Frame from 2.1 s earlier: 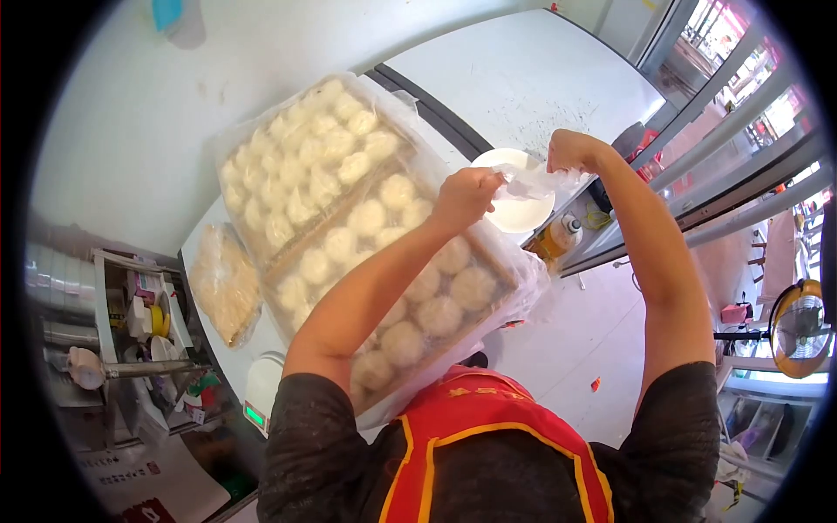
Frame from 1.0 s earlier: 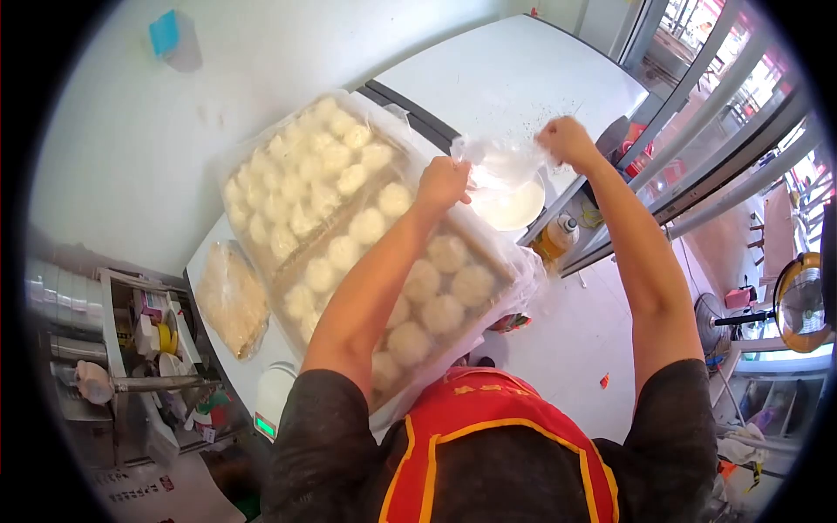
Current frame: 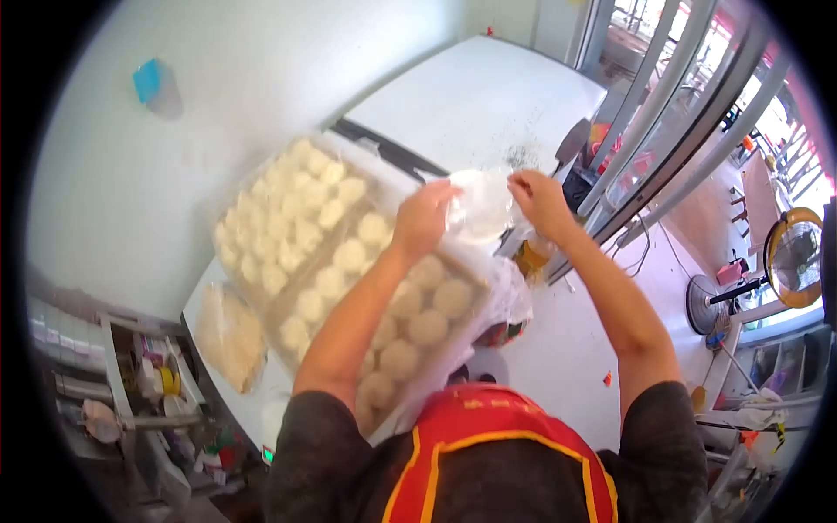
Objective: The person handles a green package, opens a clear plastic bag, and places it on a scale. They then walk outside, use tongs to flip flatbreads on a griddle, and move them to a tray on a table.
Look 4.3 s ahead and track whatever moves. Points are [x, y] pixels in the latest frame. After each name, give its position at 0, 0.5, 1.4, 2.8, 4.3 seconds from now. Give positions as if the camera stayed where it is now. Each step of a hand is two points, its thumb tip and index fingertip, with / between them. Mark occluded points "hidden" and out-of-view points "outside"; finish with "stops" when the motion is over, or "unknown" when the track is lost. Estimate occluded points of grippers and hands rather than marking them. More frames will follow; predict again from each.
clear plastic bag: [480, 205] [648, 259] [742, 281] hidden hidden
left hand: [447, 199]/[456, 190] [614, 274]/[638, 269] [743, 278]/[739, 279] [703, 100]/[701, 103] [663, 76]/[661, 78]
right hand: [515, 187]/[514, 181] [674, 282]/[676, 273] [744, 279]/[748, 272] [712, 96]/[708, 97] [662, 65]/[661, 65]

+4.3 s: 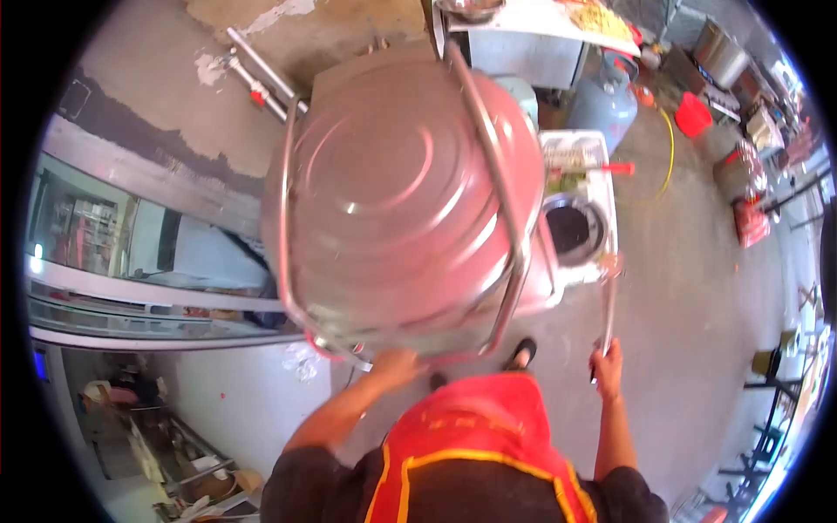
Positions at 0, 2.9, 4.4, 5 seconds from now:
round metal griddle lid: [399, 203] [341, 4] hidden hidden
long metal tongs: [607, 314] [516, 312] hidden hidden
right hand: [594, 349]/[598, 346] [490, 375]/[492, 376] [819, 341]/[817, 343] unknown

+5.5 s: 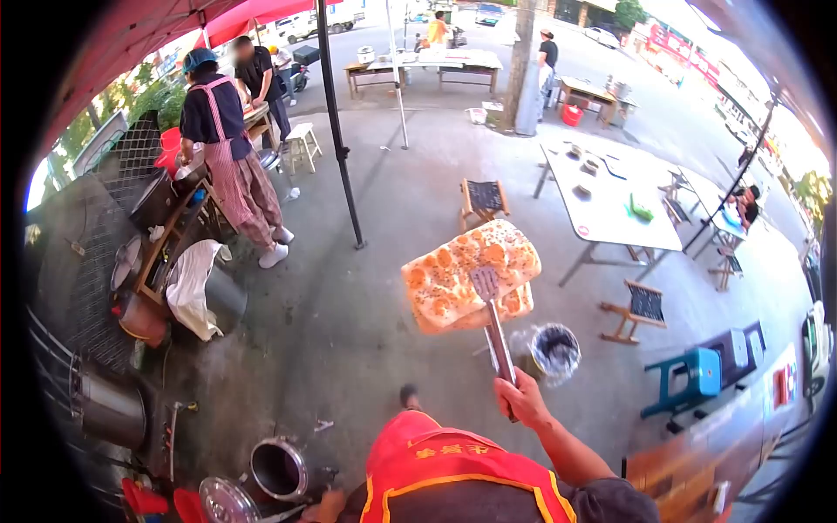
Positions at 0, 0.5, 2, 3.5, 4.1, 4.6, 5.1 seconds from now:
long metal tongs: [496, 333] [464, 147] [456, 59] [459, 51] stops
pair of seeded flatbreads: [471, 276] [456, 154] [458, 68] [459, 57] stops
left hand: [346, 483]/[345, 482] [378, 170]/[378, 175] [410, 115]/[410, 118] [440, 51]/[440, 52] [452, 53]/[451, 54] [453, 49]/[454, 50] [451, 46]/[450, 47]
right hand: [499, 380]/[502, 384] [462, 166]/[464, 172] [455, 63]/[455, 65] [459, 53]/[460, 54] stops

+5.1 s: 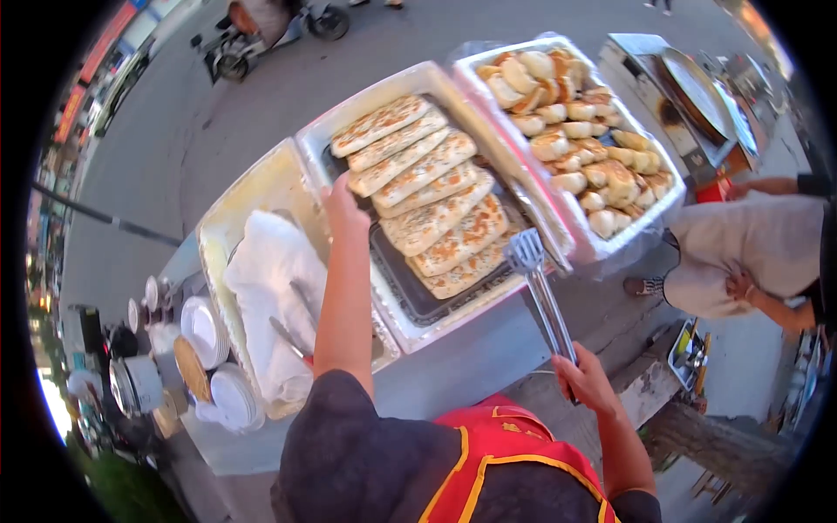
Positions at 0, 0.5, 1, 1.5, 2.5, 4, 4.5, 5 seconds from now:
long metal tongs: [547, 307] [619, 520] outside outside outside hidden hidden hidden
left hand: [345, 173]/[339, 178] [611, 497]/[625, 481] [608, 444]/[603, 446] outside unknown
right hand: [553, 360]/[560, 365] outside outside outside outside unknown

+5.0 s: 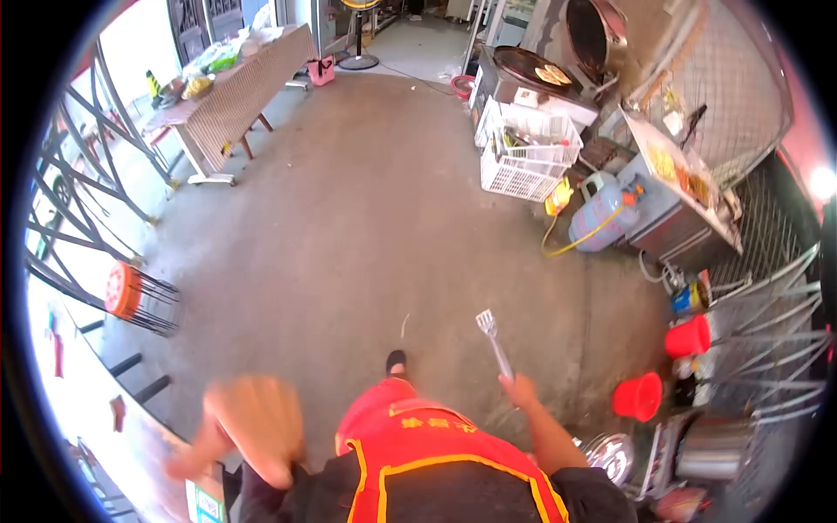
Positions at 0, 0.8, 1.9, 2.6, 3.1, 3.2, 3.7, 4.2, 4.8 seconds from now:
long metal tongs: [497, 348] [520, 118] [543, 58] [549, 63] [548, 38] [535, 37] [459, 72] [410, 148] [388, 506]
golden rectangular flatbread: [548, 77] [548, 77] [552, 70] [559, 75] [560, 53] [551, 55] [474, 96] [419, 187] outside
golden rectangular flatbread: [558, 73] [558, 73] [558, 73] [558, 73] [558, 50] [549, 50] [473, 83] [428, 162] outside
left hand: [177, 481]/[264, 508] outside [458, 48]/[456, 52] [454, 49]/[452, 51] [482, 59]/[479, 59] [482, 62]/[480, 62] [481, 90]/[477, 88] [493, 202]/[490, 200] [519, 344]/[521, 341]
right hand: [501, 378]/[511, 388] [521, 128]/[523, 140] [538, 60]/[534, 61] [544, 62]/[540, 65] [532, 35]/[528, 38] [519, 33]/[515, 36] [443, 63]/[438, 63] [405, 127]/[403, 126] [376, 463]/[373, 447]

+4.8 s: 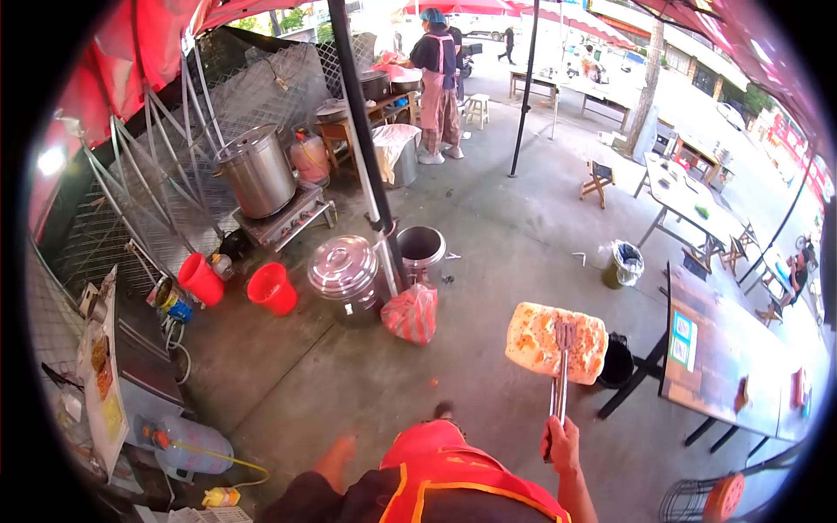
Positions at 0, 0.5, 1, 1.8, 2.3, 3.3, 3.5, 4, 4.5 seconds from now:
long metal tongs: [560, 379] [597, 209] [599, 140] [598, 106] [598, 96] [600, 87] stops
golden rectangular flatbread: [556, 343] [592, 191] [595, 131] [597, 102] [597, 93] [598, 85] stops
golden rectangular flatbread: [556, 348] [589, 172] [594, 116] [596, 92] [595, 84] [597, 78] stops
left hand: [361, 438]/[356, 437] [491, 223]/[491, 228] [493, 220]/[489, 227] [548, 124]/[546, 125] [541, 118]/[540, 119] [566, 102]/[566, 104] [581, 83]/[581, 85] [574, 107]/[573, 107] [582, 87]/[582, 88]
right hand: [554, 419]/[549, 431] [595, 230]/[593, 236] [599, 149]/[598, 153] [596, 109]/[596, 111] [596, 98]/[595, 100] [601, 89]/[601, 90] stops

